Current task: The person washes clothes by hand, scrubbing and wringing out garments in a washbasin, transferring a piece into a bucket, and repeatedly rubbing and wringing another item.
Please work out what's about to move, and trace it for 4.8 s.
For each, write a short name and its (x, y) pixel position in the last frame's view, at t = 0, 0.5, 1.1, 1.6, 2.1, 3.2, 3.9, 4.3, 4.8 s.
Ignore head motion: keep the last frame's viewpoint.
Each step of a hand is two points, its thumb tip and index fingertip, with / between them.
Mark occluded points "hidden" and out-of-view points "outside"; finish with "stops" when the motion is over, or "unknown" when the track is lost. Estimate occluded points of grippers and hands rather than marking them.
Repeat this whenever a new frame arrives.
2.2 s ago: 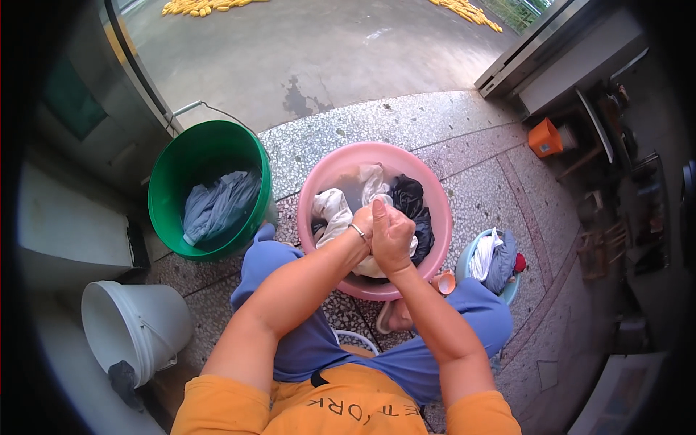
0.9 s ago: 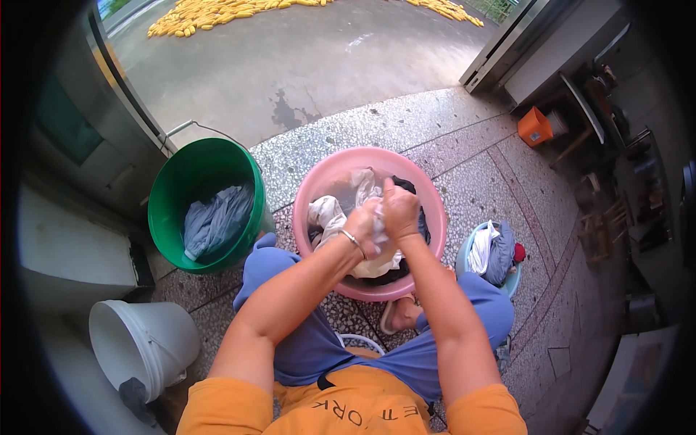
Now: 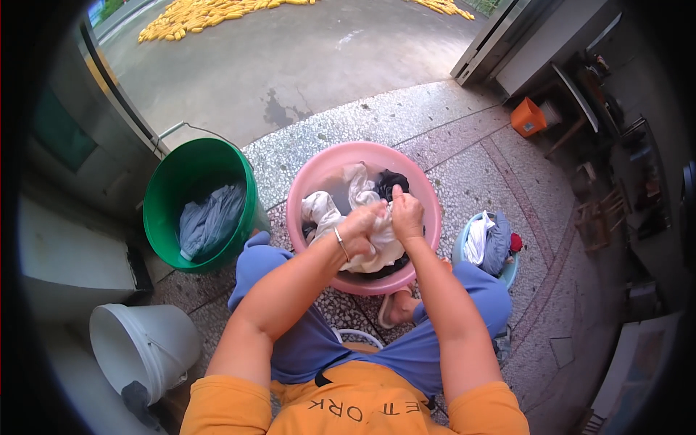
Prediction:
white garment: (376, 237) (404, 229) (367, 221) (360, 212) (365, 211) (362, 212) (375, 225) (363, 224) (371, 228)
left hand: (383, 203)/(383, 212) (369, 262)/(374, 226) (362, 184)/(376, 192) (346, 196)/(356, 198) (368, 201)/(374, 208) (374, 210)/(383, 216) (361, 183)/(374, 196) (361, 179)/(374, 189) (356, 193)/(358, 203)
right hand: (396, 188)/(397, 202) (468, 165)/(456, 172) (384, 204)/(382, 188) (342, 203)/(343, 213) (354, 204)/(356, 215) (365, 188)/(371, 203) (428, 193)/(416, 204) (385, 247)/(351, 250) (412, 194)/(408, 197)

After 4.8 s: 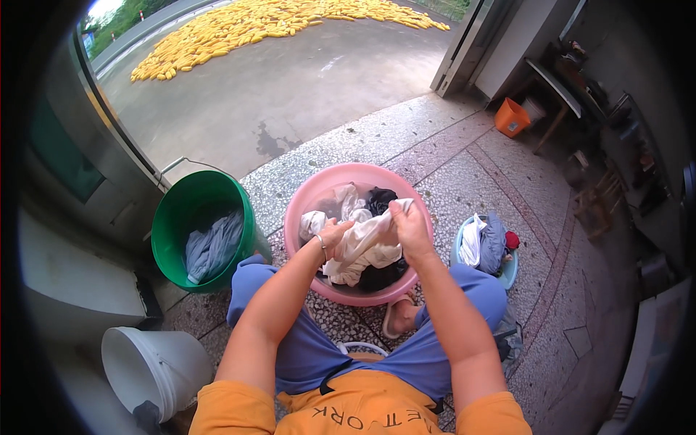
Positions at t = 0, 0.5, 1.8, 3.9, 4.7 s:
white garment: (363, 239) (376, 231) (356, 218) (368, 234) (369, 232)
left hand: (346, 209)/(350, 219) (347, 201)/(342, 198) (350, 207)/(355, 217) (352, 217)/(353, 224) (355, 201)/(363, 202)
right hand: (395, 203)/(392, 206) (434, 198)/(447, 197) (339, 217)/(344, 229) (342, 216)/(344, 231) (391, 213)/(395, 206)

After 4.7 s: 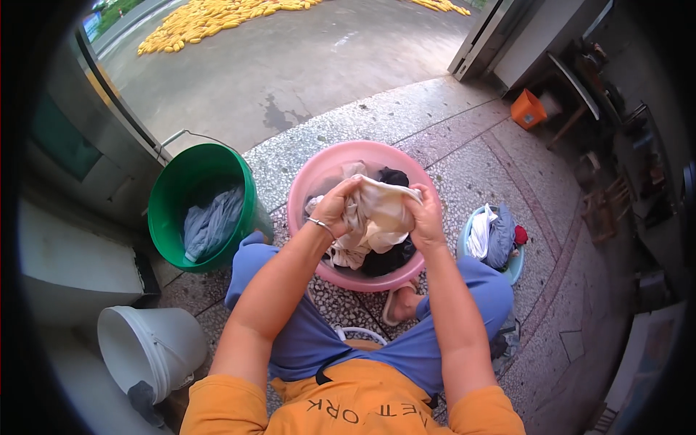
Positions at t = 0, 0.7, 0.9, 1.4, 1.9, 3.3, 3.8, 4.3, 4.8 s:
white garment: (374, 217) (340, 218) (369, 220) (368, 217) (372, 232) (380, 217) (372, 229) (371, 231) (377, 228)
left hand: (361, 183)/(370, 185) (357, 185)/(368, 193) (366, 185)/(378, 191) (349, 164)/(363, 172) (330, 247)/(326, 237) (334, 195)/(335, 191) (336, 253)/(327, 246) (340, 258)/(335, 258) (350, 247)/(347, 246)
right hand: (399, 198)/(404, 191) (356, 182)/(356, 193) (396, 177)/(390, 186) (400, 220)/(389, 216) (408, 231)/(399, 224) (433, 204)/(434, 203) (445, 258)/(447, 260) (434, 275)/(432, 273) (451, 252)/(447, 258)

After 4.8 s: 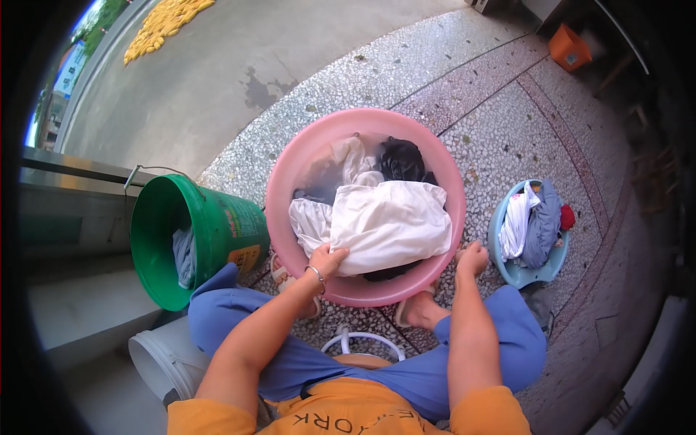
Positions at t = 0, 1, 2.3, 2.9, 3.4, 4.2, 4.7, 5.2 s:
white garment: (378, 222) (364, 227) (340, 241) (326, 277) (330, 238) (325, 233) (350, 254) (326, 245)
left hand: (345, 251)/(343, 246) (321, 264)/(326, 253) (307, 247)/(310, 215) (276, 258)/(293, 244) (311, 210)/(322, 228) (335, 207)/(343, 219) (346, 258)/(337, 253) (316, 204)/(334, 205)
right hand: (477, 240)/(472, 246) (393, 230)/(396, 228) (374, 237)/(372, 224) (398, 265)/(408, 263) (281, 270)/(291, 269) (291, 247)/(307, 252) (385, 226)/(396, 233) (339, 227)/(336, 220)

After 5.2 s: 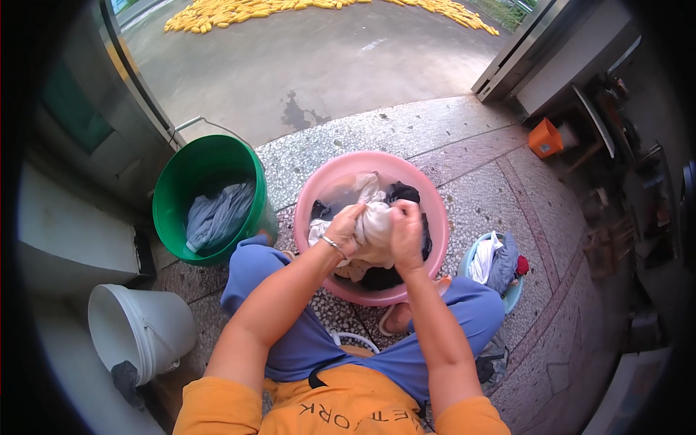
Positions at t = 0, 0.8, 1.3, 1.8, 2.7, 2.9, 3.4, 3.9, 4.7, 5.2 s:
white garment: (372, 231) (362, 229) (378, 243) (376, 241) (380, 222) (366, 227) (366, 226) (376, 230) (361, 230) (381, 239)
left hand: (368, 202)/(380, 206) (389, 216)/(398, 225) (374, 205)/(383, 219) (350, 188)/(358, 209) (356, 203)/(357, 213) (372, 219)/(384, 226) (375, 213)/(384, 221) (346, 188)/(363, 195) (342, 185)/(357, 199) (355, 236)/(351, 246)
right hand: (395, 214)/(391, 210) (394, 207)/(394, 217) (411, 223)/(404, 232) (399, 248)/(387, 247) (349, 222)/(348, 225) (372, 207)/(373, 218) (376, 210)/(374, 219) (421, 207)/(413, 216) (377, 235)/(375, 239) (431, 224)/(429, 222)

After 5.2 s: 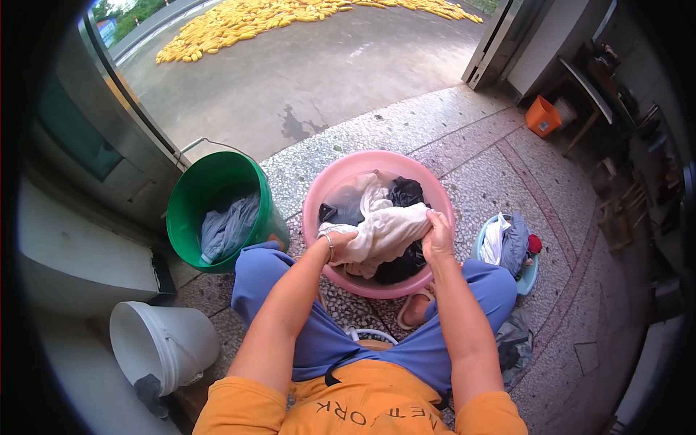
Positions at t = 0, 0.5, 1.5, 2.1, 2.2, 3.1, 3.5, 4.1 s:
white garment: (378, 233) (380, 200) (382, 220) (365, 210) (370, 216) (379, 231) (361, 225) (355, 227)
left hand: (353, 234)/(352, 244) (320, 177)/(323, 180) (351, 190)/(366, 195) (360, 218)/(368, 222) (361, 213)/(363, 223) (345, 196)/(347, 214) (339, 228)/(338, 215) (345, 247)/(353, 231)
right hand: (424, 209)/(422, 208) (463, 190)/(459, 195) (409, 208)/(400, 203) (361, 214)/(365, 224) (349, 222)/(356, 232) (419, 183)/(410, 194) (405, 234)/(406, 235) (354, 285)/(354, 282)

